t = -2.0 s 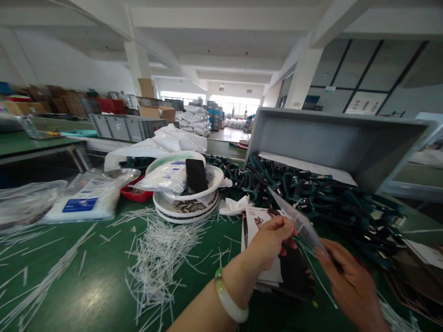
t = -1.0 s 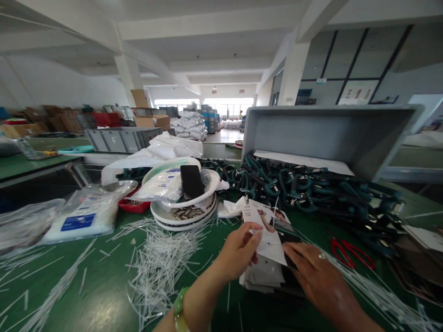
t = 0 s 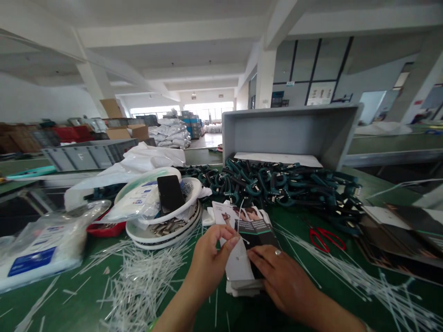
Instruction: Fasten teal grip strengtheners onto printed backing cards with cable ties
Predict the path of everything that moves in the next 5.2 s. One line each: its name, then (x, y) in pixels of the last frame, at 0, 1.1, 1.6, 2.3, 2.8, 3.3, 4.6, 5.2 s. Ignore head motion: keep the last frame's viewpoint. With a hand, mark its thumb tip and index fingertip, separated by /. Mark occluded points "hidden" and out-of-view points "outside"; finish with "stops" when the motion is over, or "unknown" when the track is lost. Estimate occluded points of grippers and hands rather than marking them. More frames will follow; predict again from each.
printed backing card: (245, 243) (251, 242) (251, 251) stops
teal grip strengthener: hidden (261, 183) (250, 244) (253, 246) (252, 248) (253, 249) (252, 245) (250, 244)
white cable tie: (235, 235) (245, 260) hidden hidden hidden hidden hidden hidden
white cable tie: (240, 212) (240, 212) (244, 216) (249, 220) (250, 225) (248, 228) (245, 226) (242, 229)
left hand: (234, 238)/(232, 245) (244, 258)/(240, 235) (220, 236)/(223, 227) (253, 217)/(256, 218) (250, 227)/(255, 226) (249, 228)/(256, 228) (248, 233)/(249, 225) (243, 231)/(246, 225)
right hand: (266, 275)/(247, 255) (259, 185)/(257, 182) (274, 249)/(257, 249) (255, 238)/(254, 241) (251, 232)/(255, 240) (250, 232)/(255, 240) (252, 231)/(248, 229) (251, 239)/(249, 243)

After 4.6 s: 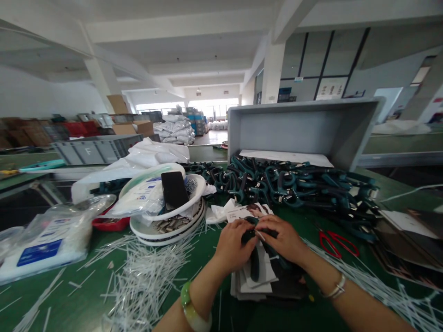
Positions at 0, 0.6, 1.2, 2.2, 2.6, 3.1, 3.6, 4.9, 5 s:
white cable tie: hidden hidden hidden (238, 258) (247, 256) (251, 257) (249, 258) (257, 265) (260, 266)
left hand: (254, 234)/(256, 226) (249, 231)/(253, 226) (261, 235)/(258, 229) (241, 249)/(237, 249) (239, 256)/(248, 250) (242, 259)/(252, 253) (250, 259)/(255, 260) (252, 254)/(247, 248) (251, 254)/(246, 249)
right hand: (259, 232)/(254, 229) (258, 241)/(255, 244) (262, 248)/(262, 252) (265, 284)/(258, 285) (251, 257)/(256, 256) (249, 259)/(255, 262) (255, 262)/(252, 259) (265, 271)/(263, 278) (269, 272)/(265, 278)

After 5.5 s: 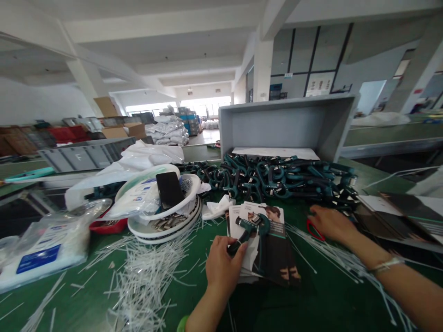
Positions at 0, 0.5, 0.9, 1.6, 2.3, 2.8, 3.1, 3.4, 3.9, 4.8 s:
red-handled scissors: (316, 227) (307, 228) (309, 229) (321, 220) (278, 240) (277, 239) (279, 242) (289, 249) (271, 244) (268, 243)
white cable tie: (249, 267) (249, 267) (249, 267) (249, 267) (249, 267) (249, 267) (249, 267) (249, 267) (235, 252) (235, 253)
left hand: (242, 244)/(236, 244) (228, 231)/(232, 233) (254, 250)/(253, 247) (252, 248)/(253, 251) (254, 243)/(255, 245) (256, 243)/(257, 245) (247, 235)/(249, 239) (231, 229)/(224, 223) (244, 245)/(238, 245) (244, 245)/(239, 246)
right hand: (306, 220)/(307, 222) (309, 223)/(306, 223) (307, 230)/(305, 226) (310, 214)/(310, 209) (289, 241)/(272, 231) (283, 239)/(270, 232) (284, 240)/(276, 239) (285, 265)/(279, 249) (276, 267)/(265, 247) (273, 266)/(261, 247)

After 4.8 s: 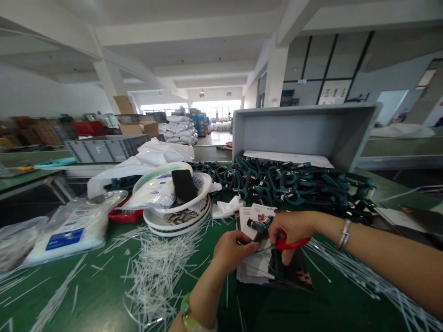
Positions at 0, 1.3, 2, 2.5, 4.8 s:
printed backing card: (271, 246) (189, 278) (188, 272) stops
teal grip strengthener: (264, 237) (180, 279) stops
red-handled scissors: (284, 244) (369, 245) stops
printed backing card: hidden (270, 246) (259, 236) (280, 245) (271, 234)
white cable tie: hidden (308, 240) (318, 231) (302, 250) hidden
left hand: (257, 245)/(251, 246) (195, 274)/(188, 259) (250, 226)/(242, 225) (277, 250)/(272, 234) (262, 235)/(259, 218)
right hand: (288, 267)/(274, 248) (316, 256)/(310, 254) (319, 235)/(321, 237) (294, 247)/(294, 245) (276, 227)/(271, 231)

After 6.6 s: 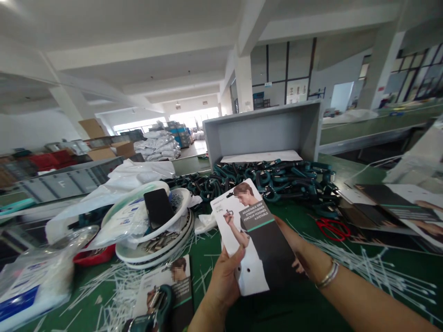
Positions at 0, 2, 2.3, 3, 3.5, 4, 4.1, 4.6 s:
printed backing card: (255, 239) hidden (244, 240) (244, 239) (244, 241) (245, 241) (246, 240) (262, 243)
white cable tie: hidden hidden hidden hidden (240, 216) (240, 216) (240, 216) (266, 225)
white cable tie: hidden hidden (307, 241) (281, 218) (264, 252) (262, 255) (258, 250) (255, 259)

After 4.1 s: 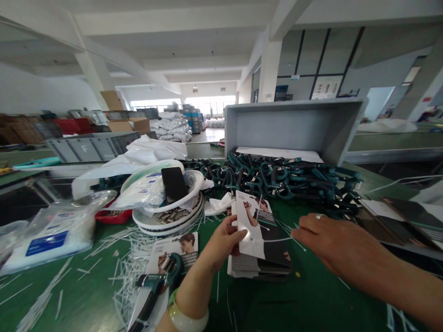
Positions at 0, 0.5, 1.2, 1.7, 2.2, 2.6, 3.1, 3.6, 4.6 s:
printed backing card: (260, 229) (275, 235) (278, 238) (292, 223) (284, 222) (287, 222) (285, 223) (268, 229) (254, 228)
white cable tie: (261, 205) (283, 219) (287, 221) hidden hidden hidden hidden (271, 211) hidden
white cable tie: (275, 240) (267, 248) (256, 248) (270, 221) (264, 218) (285, 225) (287, 231) (260, 231) (230, 231)
left hand: (248, 230)/(242, 218) (271, 258)/(266, 232) (262, 250)/(272, 249) (257, 223)/(258, 219) (257, 214)/(260, 215) (279, 218)/(286, 222) (286, 230)/(284, 238) (259, 220)/(259, 221) (242, 240)/(240, 226)
right hand: (305, 239)/(298, 245) (293, 253)/(278, 249) (283, 264)/(280, 253) (310, 236)/(303, 227) (304, 237)/(300, 231) (308, 237)/(303, 229) (305, 241)/(300, 232) (286, 260)/(281, 247) (248, 257)/(247, 249)

